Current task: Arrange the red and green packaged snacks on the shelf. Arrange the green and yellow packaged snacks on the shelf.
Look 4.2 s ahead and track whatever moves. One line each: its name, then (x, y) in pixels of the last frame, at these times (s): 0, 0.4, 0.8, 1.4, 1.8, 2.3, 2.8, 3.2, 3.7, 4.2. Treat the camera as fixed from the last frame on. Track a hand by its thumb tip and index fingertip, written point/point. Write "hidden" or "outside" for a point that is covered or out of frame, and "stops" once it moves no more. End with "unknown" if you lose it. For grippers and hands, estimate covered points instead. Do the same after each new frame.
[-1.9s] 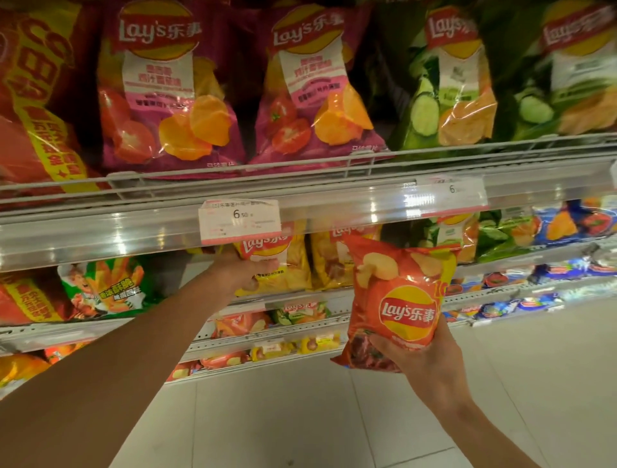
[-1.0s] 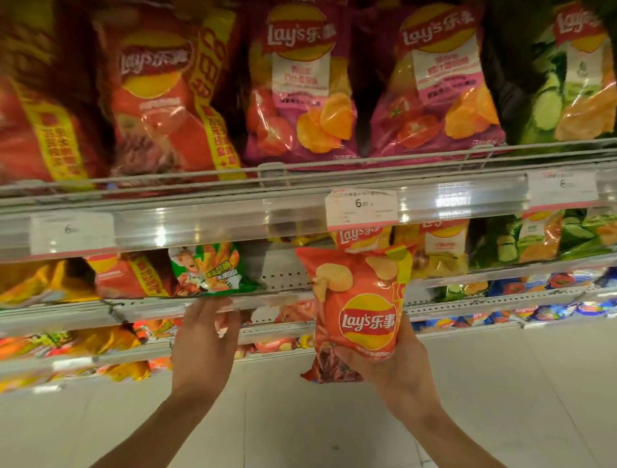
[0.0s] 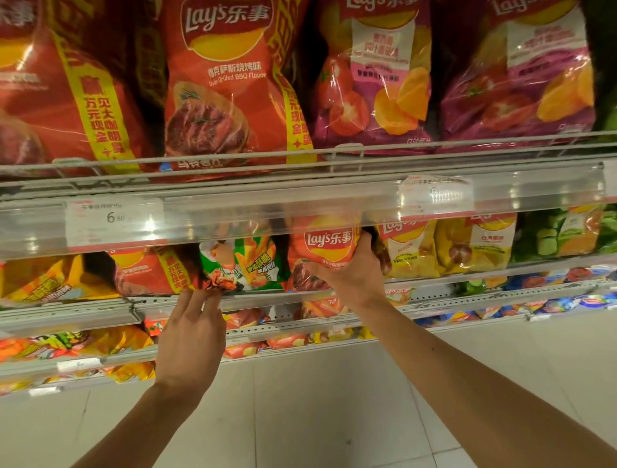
red Lay's bag with yellow stripe: (154, 270) (154, 270) (154, 270) (154, 270) (157, 268) (162, 271) (151, 271) (160, 266) (232, 257) (241, 256)
green potato stick bag: (243, 261) (243, 261) (243, 261) (243, 261) (235, 266) (236, 266) (228, 266) (233, 293) (341, 324) (324, 333)
left hand: (208, 330)/(210, 306) (213, 322)/(215, 294) (225, 321)/(213, 281) (93, 308)/(80, 288) (153, 266)/(127, 247) (161, 271)/(149, 274) (145, 264)/(142, 265) (161, 257)/(145, 239) (244, 260)/(217, 243) (257, 267)/(221, 243)
right hand: (305, 264)/(346, 239) (308, 265)/(350, 239) (315, 267)/(357, 237) (238, 287)/(268, 266) (212, 275)/(262, 243) (213, 257)/(261, 238) (204, 254)/(258, 244) (204, 307)/(257, 280) (309, 371)/(343, 345) (294, 378)/(331, 350)

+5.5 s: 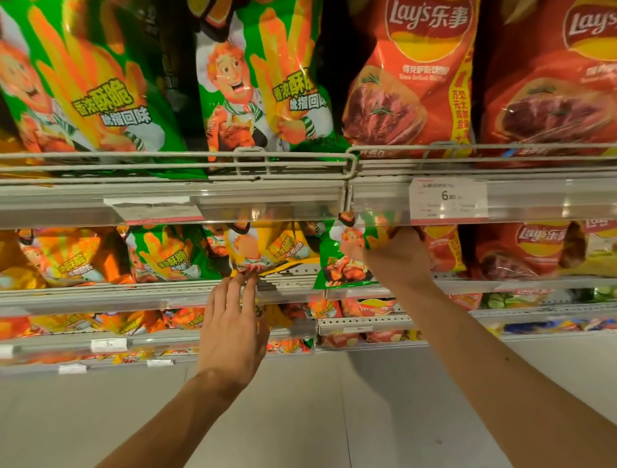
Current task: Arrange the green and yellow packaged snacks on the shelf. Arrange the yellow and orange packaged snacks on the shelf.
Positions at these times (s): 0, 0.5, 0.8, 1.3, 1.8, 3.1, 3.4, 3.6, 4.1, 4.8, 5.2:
green potato stick bag: (355, 251) (332, 248) (327, 247) (334, 247) (343, 246) stops
yellow potato stick bag: (270, 246) (270, 246) (270, 246) (270, 246) (270, 246) (234, 249) (234, 249) (241, 250) (321, 312) (347, 371) (287, 374)
green potato stick bag: (169, 253) (169, 253) (169, 253) (169, 253) (169, 253) (173, 255) (173, 255) (176, 254) (193, 249) (251, 247) (246, 245)
left hand: (266, 319)/(249, 281) (266, 323)/(249, 284) (266, 328)/(249, 288) (277, 317)/(251, 271) (206, 327)/(185, 296) (167, 249)/(151, 230) (166, 251)/(151, 234) (167, 248)/(154, 234) (203, 243)/(163, 232) (271, 253)/(232, 239) (263, 260)/(226, 239)
right hand: (341, 243)/(373, 244) (323, 235)/(351, 234) (317, 237)/(352, 247) (322, 254)/(357, 237) (322, 298)/(348, 266) (208, 236)/(246, 234) (190, 237)/(258, 232) (216, 241)/(286, 225) (280, 337)/(348, 318) (312, 390)/(370, 376) (249, 407)/(317, 374)

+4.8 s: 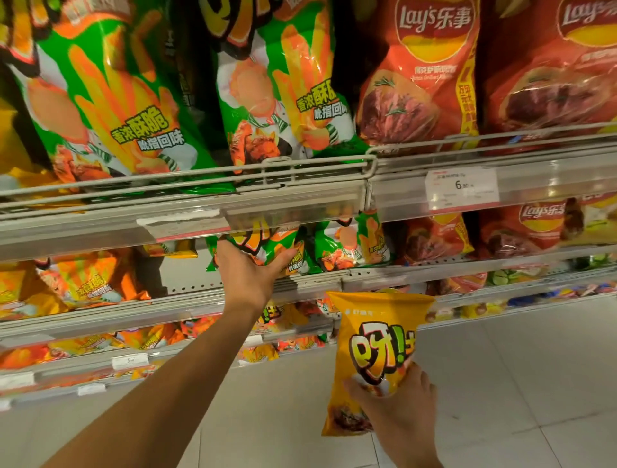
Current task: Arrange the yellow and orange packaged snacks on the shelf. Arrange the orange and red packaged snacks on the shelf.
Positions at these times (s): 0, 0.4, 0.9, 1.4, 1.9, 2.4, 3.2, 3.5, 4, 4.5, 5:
yellow potato stick bag: (374, 359) (317, 369) (157, 353) (142, 282) (133, 272) (133, 270) (106, 274) stops
green potato stick bag: (265, 251) (260, 250) (281, 251) stops
orange potato stick bag: (89, 279) (89, 279) (89, 279) (89, 279) (89, 279) (89, 279) (89, 279) (89, 279) (84, 271) (72, 271) (48, 271)
yellow potato stick bag: (21, 291) (21, 291) (21, 291) (21, 291) (21, 291) (21, 291) (21, 291) (21, 291) (7, 289) (7, 288) outside
left hand: (289, 255)/(249, 245) (283, 262)/(243, 246) (106, 331)/(97, 309) (97, 352)/(77, 302) (102, 355)/(80, 303) (104, 355)/(81, 302) outside outside outside outside outside
right hand: (343, 381)/(395, 361) (287, 403)/(346, 366) (131, 381)/(206, 338) (128, 264)/(197, 241) (131, 238)/(188, 214) (114, 267)/(188, 246) (88, 326)/(122, 309) (13, 307)/(62, 283) (25, 275)/(115, 244) (17, 271)/(100, 251) outside/(82, 250)

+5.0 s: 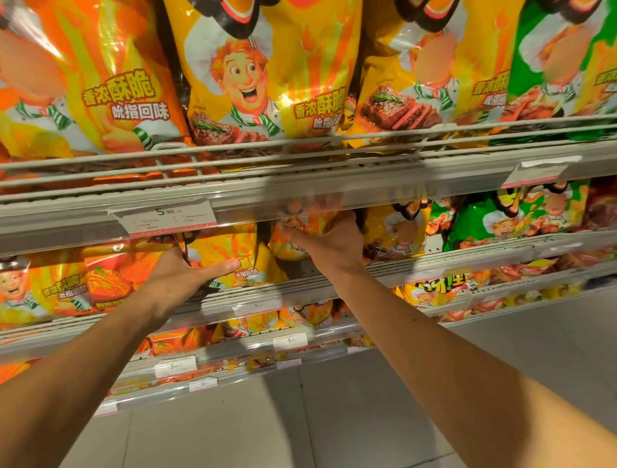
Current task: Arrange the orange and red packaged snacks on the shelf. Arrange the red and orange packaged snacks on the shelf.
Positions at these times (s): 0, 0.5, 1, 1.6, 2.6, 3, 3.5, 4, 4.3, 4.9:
orange potato stick bag: (304, 234) (313, 237) (329, 246) (321, 277) (395, 296) (374, 309) (290, 326) (216, 266) (211, 259) (214, 261)
yellow potato stick bag: (231, 258) (224, 260) (220, 262) (230, 257) (294, 244) (301, 238) (304, 243) stops
left hand: (239, 259)/(206, 273) (229, 262)/(192, 286) (226, 265)/(192, 285) (246, 262)/(216, 270) (317, 245)/(287, 240) (310, 249)/(295, 237) (204, 303)/(209, 286) (152, 360)/(142, 305) (164, 357)/(146, 299) (161, 357)/(144, 297)
right hand: (280, 226)/(327, 216) (291, 230)/(332, 222) (310, 244)/(331, 233) (307, 310)/(330, 272) (396, 334)/(402, 291) (372, 348)/(379, 298) (271, 378)/(301, 315) (183, 259)/(226, 236) (178, 253)/(231, 224) (192, 266)/(247, 237)

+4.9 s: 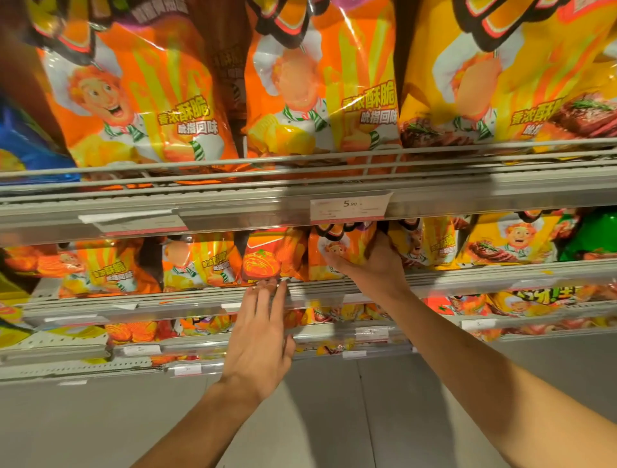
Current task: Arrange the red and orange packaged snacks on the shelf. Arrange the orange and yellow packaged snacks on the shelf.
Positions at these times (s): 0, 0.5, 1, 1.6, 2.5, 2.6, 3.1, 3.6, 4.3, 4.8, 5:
red and cream ridged chip bag: (274, 254) (274, 254) (267, 255) (269, 252) (258, 269) (271, 278) (367, 318) (359, 330) (212, 315) (179, 258) (183, 257)
orange potato stick bag: (201, 262) (201, 262) (197, 259) (198, 258) (188, 261) (200, 260) (258, 249) (267, 253) (241, 251) stops
left hand: (295, 331)/(282, 277) (188, 297)/(170, 272) (199, 263)/(177, 248) (209, 255)/(202, 245) (203, 257)/(191, 245) (212, 255)/(195, 239) (277, 246)/(256, 231) (284, 259)/(260, 240) (141, 319)/(135, 292) (123, 331)/(114, 286) (129, 345)/(122, 298)
right hand: (325, 253)/(363, 230) (305, 292)/(326, 277) (231, 260)/(288, 226) (240, 255)/(258, 247) (227, 275)/(268, 254) (233, 290)/(282, 265) (329, 337)/(366, 323) (322, 349)/(360, 336) (166, 344)/(225, 308) (140, 247)/(216, 235) (146, 251)/(219, 239)

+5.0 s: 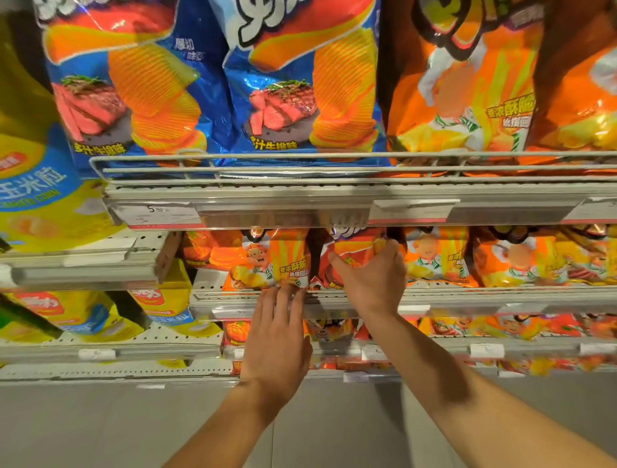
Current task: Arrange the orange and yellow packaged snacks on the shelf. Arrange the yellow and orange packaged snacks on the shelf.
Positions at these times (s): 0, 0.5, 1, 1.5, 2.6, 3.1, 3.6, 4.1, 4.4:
red and cream ridged chip bag: (352, 256) (359, 259) (406, 289) (447, 298) (448, 264) (341, 282) (268, 233) (281, 227) (279, 233)
orange potato stick bag: (268, 259) (275, 259) (290, 259) (308, 252) (369, 239) (366, 244) (362, 250) stops
left hand: (306, 341)/(296, 293) (289, 279)/(247, 255) (315, 255)/(260, 254) (336, 256)/(277, 237) (400, 267)/(345, 240) (262, 297)/(244, 299) (242, 316)/(233, 298) (249, 315)/(235, 292) (250, 315)/(236, 291)
right hand: (329, 247)/(387, 241) (339, 251)/(389, 242) (383, 315)/(413, 294) (414, 321)/(451, 301) (419, 288)/(474, 265) (315, 310)/(373, 273) (243, 244)/(308, 223) (257, 249)/(320, 235) (250, 259)/(317, 239)

